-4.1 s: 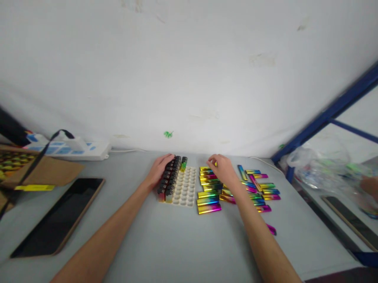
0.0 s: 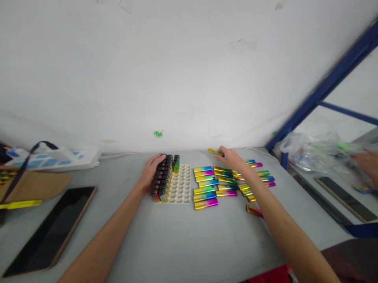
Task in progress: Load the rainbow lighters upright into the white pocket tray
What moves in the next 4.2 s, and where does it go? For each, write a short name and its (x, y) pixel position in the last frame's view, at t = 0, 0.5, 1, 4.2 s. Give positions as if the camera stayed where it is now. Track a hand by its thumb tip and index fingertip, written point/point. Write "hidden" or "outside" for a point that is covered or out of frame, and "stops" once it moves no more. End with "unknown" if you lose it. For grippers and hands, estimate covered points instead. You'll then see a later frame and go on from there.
green-gold lighter: (215, 153) (195, 164) (200, 170) (175, 169)
green-gold lighter: (223, 170) (223, 170) (223, 170) (210, 162)
right hand: (214, 156)/(217, 156) (194, 159)/(195, 164) (191, 166)/(195, 178) (213, 156)/(212, 155)

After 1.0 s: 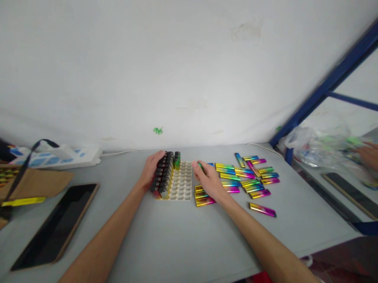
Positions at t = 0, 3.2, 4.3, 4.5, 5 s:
green-gold lighter: (201, 167) (176, 167) stops
green-gold lighter: (225, 166) (212, 158) (194, 165) (193, 170) (190, 168)
right hand: (192, 163)/(196, 175) (215, 152)/(213, 152) (186, 164)/(192, 174) (184, 166)/(193, 179) (183, 168)/(188, 177)

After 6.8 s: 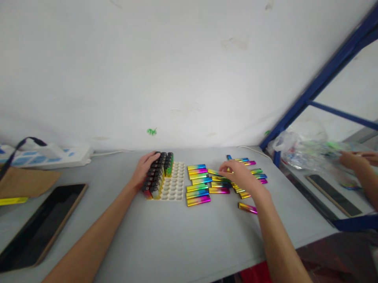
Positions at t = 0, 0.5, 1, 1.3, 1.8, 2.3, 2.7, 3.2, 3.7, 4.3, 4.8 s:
green-gold lighter: (221, 178) (220, 173) (200, 159) (192, 164) (191, 175) (188, 176) (189, 176) (185, 173) (191, 178) stops
right hand: (219, 172)/(220, 173) (222, 177)/(226, 177) (201, 148)/(200, 153) (185, 161)/(187, 169) (184, 172)/(189, 183) (180, 172)/(186, 183) (180, 172)/(185, 182) (178, 172)/(182, 181) (183, 176)/(186, 184) (182, 176)/(186, 185) (179, 173)/(187, 185)

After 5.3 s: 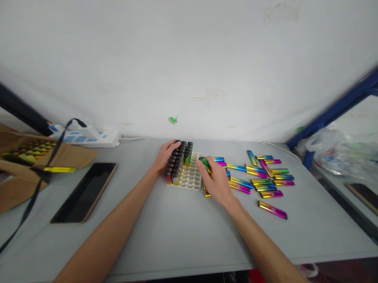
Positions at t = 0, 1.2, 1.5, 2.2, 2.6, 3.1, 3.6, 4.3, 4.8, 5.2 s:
green-gold lighter: (205, 164) (186, 164) (186, 164) (186, 164) (186, 164) (186, 164) (186, 164) (186, 164) (186, 164) hidden
green-gold lighter: hidden hidden hidden (217, 169) (217, 171) (217, 156) (212, 163) (209, 170) (196, 172) (186, 169)
right hand: (197, 162)/(201, 170) (183, 166)/(191, 165) (213, 164)/(213, 164) (222, 167)/(224, 167) (224, 172)/(225, 171) (219, 153)/(220, 150) (205, 159)/(206, 169) (199, 166)/(206, 176) (195, 167)/(201, 178) (186, 170)/(189, 172)

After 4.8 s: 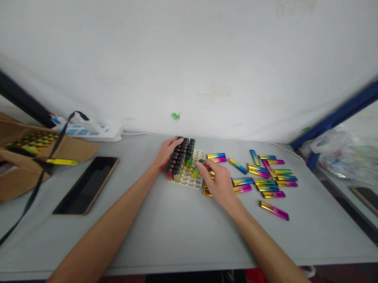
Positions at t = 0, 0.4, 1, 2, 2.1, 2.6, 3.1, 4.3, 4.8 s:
green-gold lighter: (198, 169) (188, 166) (188, 164) (188, 164) (188, 164) (188, 164) (188, 164) hidden hidden
green-gold lighter: (217, 181) (217, 181) (217, 181) (225, 162) (222, 166) (218, 165) (215, 169) (186, 170) (187, 167)
right hand: (197, 165)/(202, 175) (188, 167)/(191, 169) (221, 176)/(224, 178) (227, 155)/(225, 156) (223, 155)/(221, 158) (209, 160)/(215, 175) (205, 165)/(211, 178) (185, 171)/(190, 173) (238, 156)/(236, 161)

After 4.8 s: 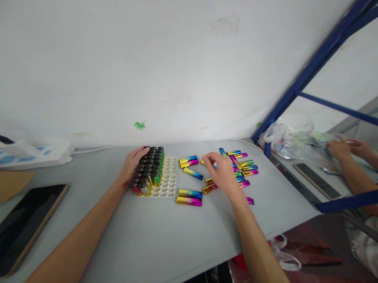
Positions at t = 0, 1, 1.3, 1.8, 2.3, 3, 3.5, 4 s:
green-gold lighter: (247, 163) (247, 163) (234, 166) (210, 148) (175, 170) (181, 177) (170, 178) (174, 179)
right hand: (205, 157)/(205, 163) (239, 175)/(234, 172) (234, 173)/(231, 171) (214, 152)/(213, 150) (169, 169)/(171, 175) (179, 166)/(182, 184) (168, 170)/(167, 179) (171, 167)/(172, 187)

